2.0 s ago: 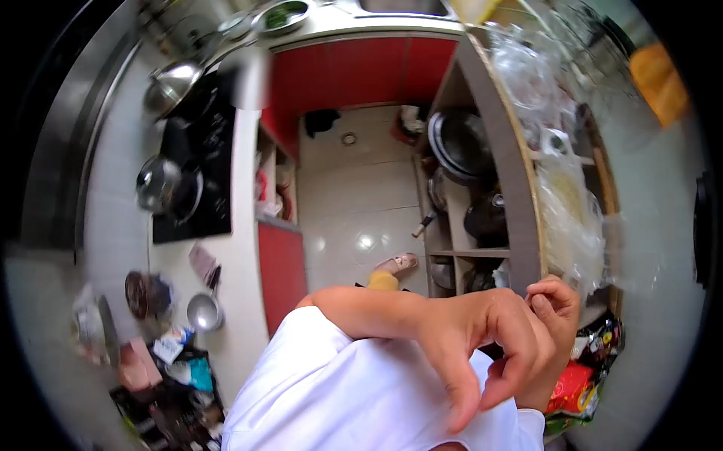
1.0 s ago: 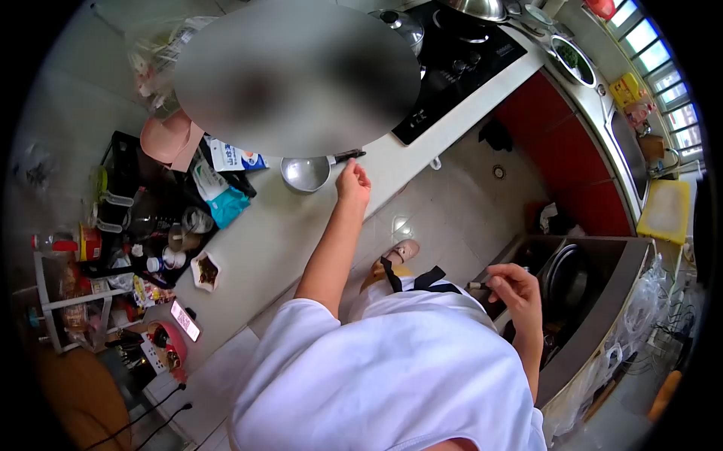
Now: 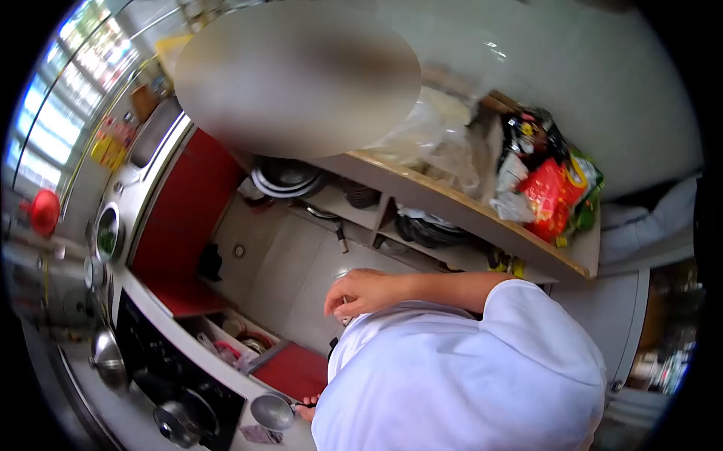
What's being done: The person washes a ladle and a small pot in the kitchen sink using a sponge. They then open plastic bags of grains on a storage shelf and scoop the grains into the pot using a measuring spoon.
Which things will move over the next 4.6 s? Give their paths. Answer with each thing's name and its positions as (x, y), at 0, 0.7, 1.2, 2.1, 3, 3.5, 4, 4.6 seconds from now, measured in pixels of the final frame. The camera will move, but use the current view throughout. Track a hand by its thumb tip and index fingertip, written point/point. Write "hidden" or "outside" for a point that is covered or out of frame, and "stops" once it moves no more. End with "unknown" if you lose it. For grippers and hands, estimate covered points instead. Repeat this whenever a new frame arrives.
small metal pot with black handle: (272, 412) (347, 174) (357, 163) (290, 215) (289, 252) (272, 338) outside outside
left hand: (294, 406)/(303, 401) (327, 237)/(333, 253) (334, 225)/(337, 238) (290, 265)/(294, 278) (299, 277)/(305, 284) (311, 345)/(316, 345) (389, 421)/(394, 419) (451, 441)/(450, 440)
right hand: (340, 314)/(333, 312) (510, 232)/(505, 226) (488, 183)/(494, 152) (530, 140)/(532, 130) (420, 185)/(443, 145) (318, 269)/(301, 266) (373, 372)/(361, 384) (444, 420)/(435, 428)

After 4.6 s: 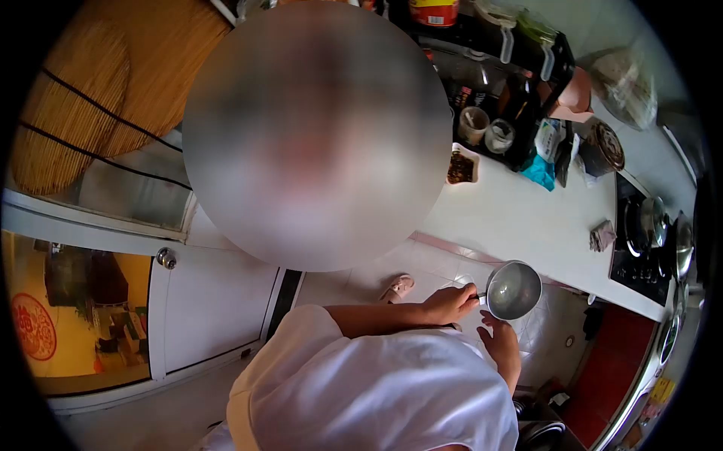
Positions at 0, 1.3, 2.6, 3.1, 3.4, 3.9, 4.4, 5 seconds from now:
small metal pot with black handle: (513, 290) (576, 369) hidden (620, 389) (621, 281) (600, 224) (616, 255) hidden
left hand: (476, 304)/(470, 297) (558, 361)/(554, 355) outside (610, 385)/(604, 384) (606, 292)/(600, 294) (583, 240)/(581, 240) (604, 265)/(603, 258) outside
right hand: (481, 330)/(487, 314) (542, 397)/(550, 389) outside outside outside/(571, 448) outside outside outside

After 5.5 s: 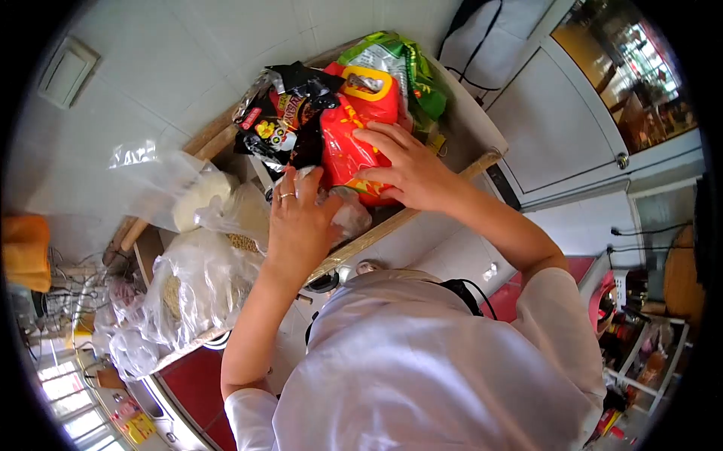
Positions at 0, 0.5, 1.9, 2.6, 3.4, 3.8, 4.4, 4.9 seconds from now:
large clear plastic bag of pale grains: (198, 284) (198, 284) (198, 284) (198, 284) (194, 281) (195, 267) (186, 266) (190, 279)
small clear plastic bag of brown grains: (243, 225) (243, 225) (223, 265) (213, 265) (195, 330) stops
left hand: (335, 225)/(338, 199) (298, 203)/(296, 184) (214, 355)/(210, 351) (185, 329)/(150, 314) (165, 328)/(156, 326) (165, 282)/(154, 280) (120, 282)/(112, 275) (147, 313)/(137, 308)
right hand: (387, 191)/(363, 176) (389, 180)/(367, 169) (219, 205)/(200, 206) (216, 239)/(169, 193) (207, 304)/(196, 307) (204, 285)/(197, 283) (154, 274)/(151, 271) (194, 306)/(184, 310)

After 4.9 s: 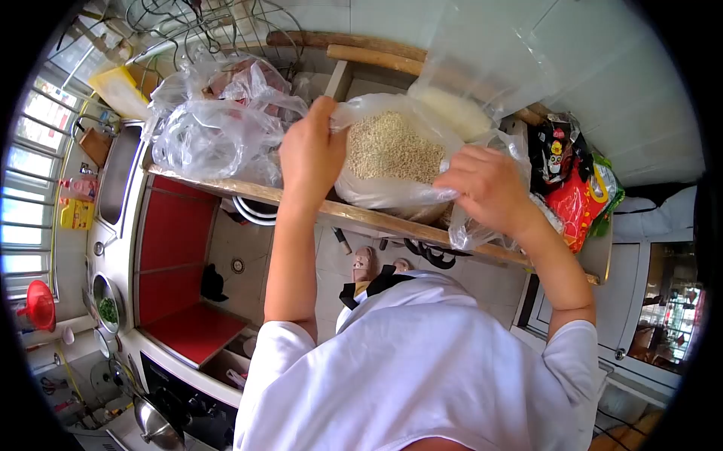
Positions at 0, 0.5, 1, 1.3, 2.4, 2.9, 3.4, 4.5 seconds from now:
left hand: (340, 127)/(333, 110) (401, 149)/(400, 80) (564, 287)/(565, 285) (587, 359)/(588, 356) (594, 364)/(597, 369) (587, 372)/(588, 376) (583, 384)/(582, 390) (579, 388)/(577, 392)
right hand: (458, 192)/(445, 184) (480, 229)/(492, 197) (542, 329)/(547, 325) (550, 366)/(552, 364) (566, 413)/(568, 414) (567, 430)/(555, 450) (573, 425)/(567, 441) (568, 425)/(563, 438)

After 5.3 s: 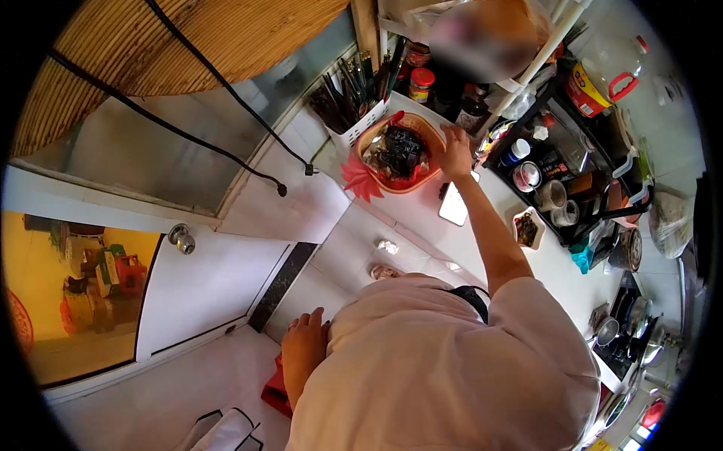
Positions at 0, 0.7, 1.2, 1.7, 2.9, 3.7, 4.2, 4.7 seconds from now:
left hand: (326, 328)/(318, 310) (324, 319)/(315, 301) (324, 319)/(312, 298) (328, 328)/(319, 307) (398, 448)/(395, 447) outside outside outside
right hand: (442, 141)/(442, 124) (418, 126)/(406, 106) (368, 128)/(369, 95) (365, 113)/(386, 78) outside outside outside outside

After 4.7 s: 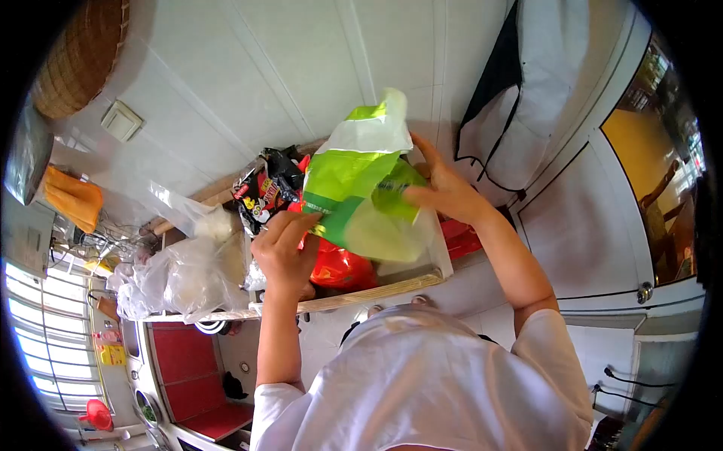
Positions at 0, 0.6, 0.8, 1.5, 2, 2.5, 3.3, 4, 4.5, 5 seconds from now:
green plastic rice bag: (367, 186) (384, 218) (389, 224) (358, 233) (339, 243) (335, 237) (349, 221) (344, 233) (331, 238) (308, 255)
left hand: (307, 229)/(312, 214) (337, 300)/(337, 294) (354, 319)/(349, 319) (311, 323)/(314, 325) (306, 319)/(304, 335) (285, 294)/(260, 288) (294, 289)/(288, 276) (319, 298)/(307, 289) (282, 285)/(275, 277) (266, 269)/(255, 252)
right hand: (404, 194)/(407, 144) (470, 209)/(453, 180) (464, 256)/(436, 239) (365, 245)/(366, 244) (348, 238)/(351, 239) (372, 285)/(370, 280) (352, 230)/(351, 227) (330, 227)/(328, 223) (340, 237)/(336, 227) (340, 235)/(336, 221)

